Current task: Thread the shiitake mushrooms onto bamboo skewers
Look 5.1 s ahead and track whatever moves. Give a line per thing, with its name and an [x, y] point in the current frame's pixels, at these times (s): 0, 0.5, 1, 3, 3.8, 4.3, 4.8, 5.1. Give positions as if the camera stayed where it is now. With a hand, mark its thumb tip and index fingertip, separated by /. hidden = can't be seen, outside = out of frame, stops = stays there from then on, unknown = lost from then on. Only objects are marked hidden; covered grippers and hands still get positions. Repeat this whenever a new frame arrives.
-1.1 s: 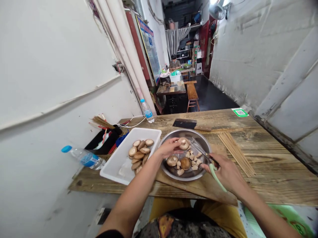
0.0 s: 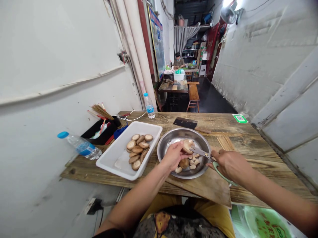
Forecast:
green-handled scissors: [211, 158] [214, 154] [221, 150] [194, 158] [211, 163] [211, 168] [219, 172] [208, 167]
shiitake mushroom: [188, 146] [189, 156] [183, 146] [184, 151] hidden hidden hidden hidden
brown shiitake mushroom: [184, 163] [184, 163] [184, 163] [184, 163] [184, 163] [184, 163] [186, 155] [186, 146]
left hand: [184, 141]/[188, 144] [184, 154]/[192, 148] [179, 144]/[185, 137] [185, 147]/[186, 142] unknown
right hand: [210, 159]/[215, 158] [222, 151]/[214, 148] [225, 153]/[224, 146] [184, 157]/[187, 162] [203, 163]/[205, 166] [203, 168]/[203, 168] [212, 171]/[212, 165] [205, 173]/[209, 163]

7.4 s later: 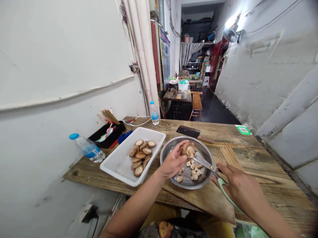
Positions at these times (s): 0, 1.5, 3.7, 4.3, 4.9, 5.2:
green-handled scissors: [215, 173] [224, 183] [234, 193] [212, 179] [212, 172] [209, 170]
pale shiitake mushroom: hidden hidden [175, 167] [189, 155] [189, 151] [189, 149]
left hand: [189, 158]/[190, 142] [192, 162]/[188, 144] [173, 175]/[178, 166] [189, 155]/[189, 148] [188, 152]/[187, 143] [188, 151]/[186, 143]
right hand: [215, 177]/[217, 167] [217, 184]/[219, 182] [225, 195]/[227, 190] [210, 182]/[214, 175] [209, 174]/[215, 171] [205, 172]/[214, 171]

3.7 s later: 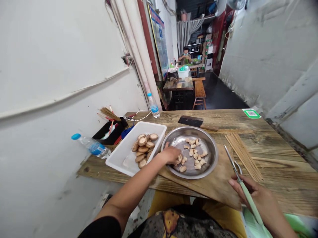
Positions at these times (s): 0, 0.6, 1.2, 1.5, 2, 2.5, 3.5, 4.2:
green-handled scissors: [239, 181] [215, 168] [215, 161] [212, 159] [214, 155] [229, 156] [216, 158] [218, 162]
pale shiitake mushroom: [178, 158] [189, 146] [189, 141] [189, 140] [190, 146] [185, 141] [192, 139] [184, 142]
left hand: [176, 166]/[181, 157] [189, 146]/[189, 138] [188, 143]/[187, 133] [188, 142]/[186, 133] [184, 139]/[189, 140] [183, 146]/[186, 135] [197, 150]/[186, 130] [192, 150]/[181, 137]
right hand: [230, 183]/[232, 178] [214, 171]/[218, 164] [212, 164]/[218, 160] [207, 162]/[217, 160] [216, 158]/[220, 156] [225, 159]/[232, 156] [212, 164]/[220, 161] [215, 167]/[221, 163]

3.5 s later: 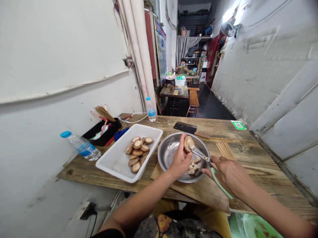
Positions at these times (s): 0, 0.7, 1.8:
green-handled scissors: [210, 163] [211, 167] [204, 156]
pale shiitake mushroom: [189, 143] [181, 146] [190, 155]
left hand: [194, 154]/[184, 135] [189, 154]/[179, 141] [194, 162]/[192, 147]
right hand: [206, 167]/[213, 165] [208, 171]/[213, 167] [195, 154]/[203, 167]

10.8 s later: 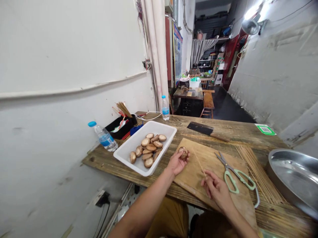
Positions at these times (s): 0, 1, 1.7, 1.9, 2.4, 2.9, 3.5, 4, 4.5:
brown shiitake cap: [183, 153] [182, 153] [179, 157] [183, 159] [189, 160] [190, 164] [192, 165] [195, 166] [198, 169]
bamboo skewer: [201, 165] [193, 174] [199, 180] [199, 181] [205, 180] [204, 184] [205, 186] [206, 186] [208, 188]
left hand: [184, 151]/[185, 150] [182, 151]/[182, 149] [180, 151]/[181, 153] [181, 153]/[188, 154] [188, 158]/[190, 153] [189, 159]/[192, 159] [191, 160]/[194, 159] [194, 161]/[196, 160] [198, 164]/[200, 163]
right hand: [204, 176]/[202, 172] [203, 198]/[198, 186] [210, 205]/[205, 193] [210, 204]/[204, 195] [218, 208]/[211, 192] [218, 211]/[210, 195] [219, 214]/[211, 197] stops

